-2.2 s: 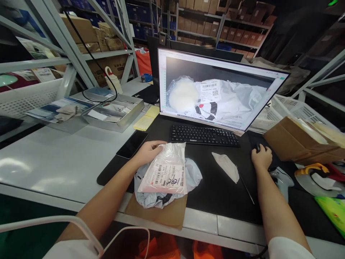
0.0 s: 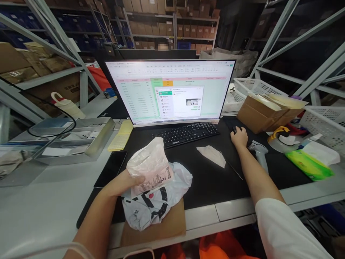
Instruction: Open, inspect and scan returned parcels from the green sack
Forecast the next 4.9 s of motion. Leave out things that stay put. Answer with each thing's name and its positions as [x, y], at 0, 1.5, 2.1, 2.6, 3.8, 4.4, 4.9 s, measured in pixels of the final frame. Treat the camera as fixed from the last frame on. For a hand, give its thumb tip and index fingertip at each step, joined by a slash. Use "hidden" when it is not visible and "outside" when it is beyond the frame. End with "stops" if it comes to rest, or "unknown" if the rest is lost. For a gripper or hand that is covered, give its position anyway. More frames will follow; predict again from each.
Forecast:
small pinkish-white labelled pouch: [151, 168] [149, 151] [202, 145] [212, 149] [218, 144] stops
white mailer bag with black and red print: [157, 198] [157, 198] [157, 198] [163, 190] [156, 189] [155, 191] [156, 195]
left hand: [144, 178]/[146, 160] [144, 163]/[144, 154] [141, 157]/[145, 153] [149, 172]/[147, 168] [146, 176]/[146, 175] [129, 183]/[134, 184] [110, 186]/[125, 187]
right hand: [233, 133]/[236, 127] [227, 125]/[228, 120] [201, 154]/[203, 149] [210, 160]/[213, 151] [224, 157]/[221, 147] [227, 157]/[221, 148] [229, 156]/[221, 149]

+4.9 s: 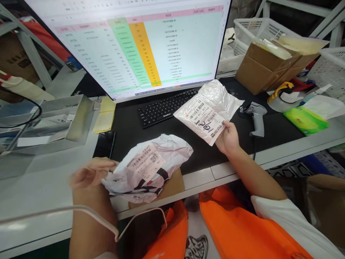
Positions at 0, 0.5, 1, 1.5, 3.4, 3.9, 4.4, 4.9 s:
small pinkish-white labelled pouch: [209, 112] [209, 111] [196, 123] [196, 137] stops
white mailer bag with black and red print: [148, 168] [155, 167] [152, 170] [138, 162] [136, 157] [134, 157] stops
left hand: [89, 169]/[113, 166] [140, 167]/[145, 163] [147, 169]/[146, 168] [111, 139]/[125, 143] [112, 151]/[106, 149] [107, 147]/[99, 146] [104, 146]/[99, 147] [100, 148]/[97, 148]
right hand: [223, 121]/[215, 114] [225, 120]/[216, 115] [207, 125]/[202, 128] [217, 119]/[223, 126] [230, 96]/[233, 90] stops

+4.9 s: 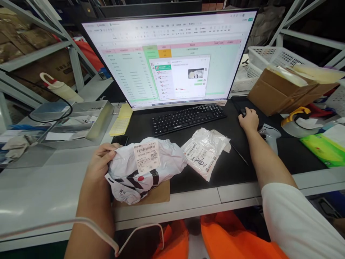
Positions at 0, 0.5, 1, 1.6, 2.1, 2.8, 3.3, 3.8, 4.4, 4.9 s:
small pinkish-white labelled pouch: [205, 152] [205, 152] [205, 152] [205, 152] [205, 152] [205, 152] [205, 152] [203, 155] [206, 94] [163, 179]
white mailer bag with black and red print: [146, 168] [145, 171] [146, 172] [145, 171] [143, 172] [144, 174] [142, 175] [145, 172] [159, 184] [151, 208]
left hand: [117, 153]/[114, 152] [118, 159]/[114, 159] [123, 158]/[118, 158] [121, 158]/[122, 157] [117, 161]/[119, 161] [126, 159]/[125, 157] [129, 159]/[133, 158] [135, 167]/[140, 158] [166, 214]/[166, 209] [129, 222]/[128, 221]
right hand: [241, 115]/[246, 108] [240, 114]/[245, 108] [240, 113]/[244, 109] [239, 115]/[242, 110] [239, 115]/[240, 110] [202, 114]/[197, 113] [192, 114]/[192, 108] [205, 149]/[207, 142] [222, 111]/[223, 115] [183, 171]/[188, 176]

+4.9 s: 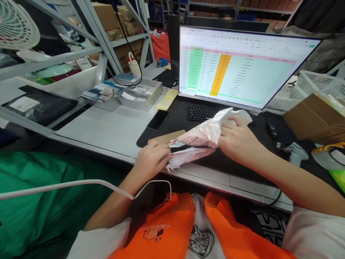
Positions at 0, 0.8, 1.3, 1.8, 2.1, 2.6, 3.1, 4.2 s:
white mailer bag with black and red print: [186, 155] [181, 173] [174, 171] [181, 156] [189, 131] [203, 136] [202, 171] [206, 170]
brown cardboard sheet: [167, 139] [167, 139] [167, 139] [186, 134] [182, 114] [195, 120] [188, 153] [191, 152]
left hand: [172, 155]/[170, 156] [165, 146]/[165, 145] [170, 142]/[170, 140] [172, 132]/[172, 132] [156, 121]/[156, 119] [172, 127]/[176, 122] [169, 175]/[173, 178] [196, 180]/[199, 176]
right hand: [219, 136]/[219, 143] [177, 173]/[177, 173] [180, 162]/[178, 159] [198, 166]/[197, 169] [225, 134]/[216, 131] [237, 135]/[231, 136] [215, 188]/[213, 190] [215, 176]/[211, 174]

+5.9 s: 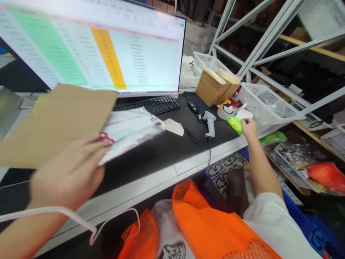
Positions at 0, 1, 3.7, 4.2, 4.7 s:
white mailer bag with black and red print: [129, 131] [150, 160] [149, 157] [150, 160] [150, 165]
brown cardboard sheet: [62, 126] [108, 153] [112, 154] [111, 153] [106, 152]
yellow tape dispenser with tape roll: [226, 109] [226, 109] [228, 107] [225, 108] [229, 121]
white paper tissue: [244, 114] [241, 108] hidden hidden hidden
left hand: [112, 164]/[123, 152] [147, 163]/[150, 161] [146, 180]/[145, 176] [144, 173]/[143, 174] [157, 154]/[158, 156]
right hand: [241, 120]/[239, 120] [231, 109]/[230, 106] [223, 112]/[225, 111] [224, 107]/[228, 103] [247, 121]/[235, 115]

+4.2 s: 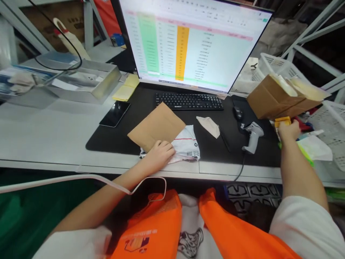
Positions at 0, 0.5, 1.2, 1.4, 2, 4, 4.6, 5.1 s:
white mailer bag with black and red print: [181, 147] [182, 149] [180, 159] [176, 164] [182, 149] [188, 156] stops
brown cardboard sheet: [157, 127] [157, 125] [156, 131] [156, 131] [158, 129] [158, 143] [157, 142] [160, 139]
yellow tape dispenser with tape roll: [283, 126] [287, 142] [231, 164] [220, 174] [221, 229] [203, 209] [244, 250] [283, 125]
left hand: [174, 154]/[172, 155] [192, 143]/[190, 146] [208, 146]/[200, 154] [211, 155]/[200, 162] [177, 163]/[169, 165] [184, 163]/[193, 156] [180, 175]/[191, 160] [164, 172]/[176, 165]
right hand: [282, 123]/[291, 121] [320, 151]/[301, 137] [257, 178]/[242, 155] [240, 189]/[222, 162] [227, 238]/[212, 205] [196, 193]/[197, 204] [247, 236]/[234, 223] [281, 123]/[287, 125]

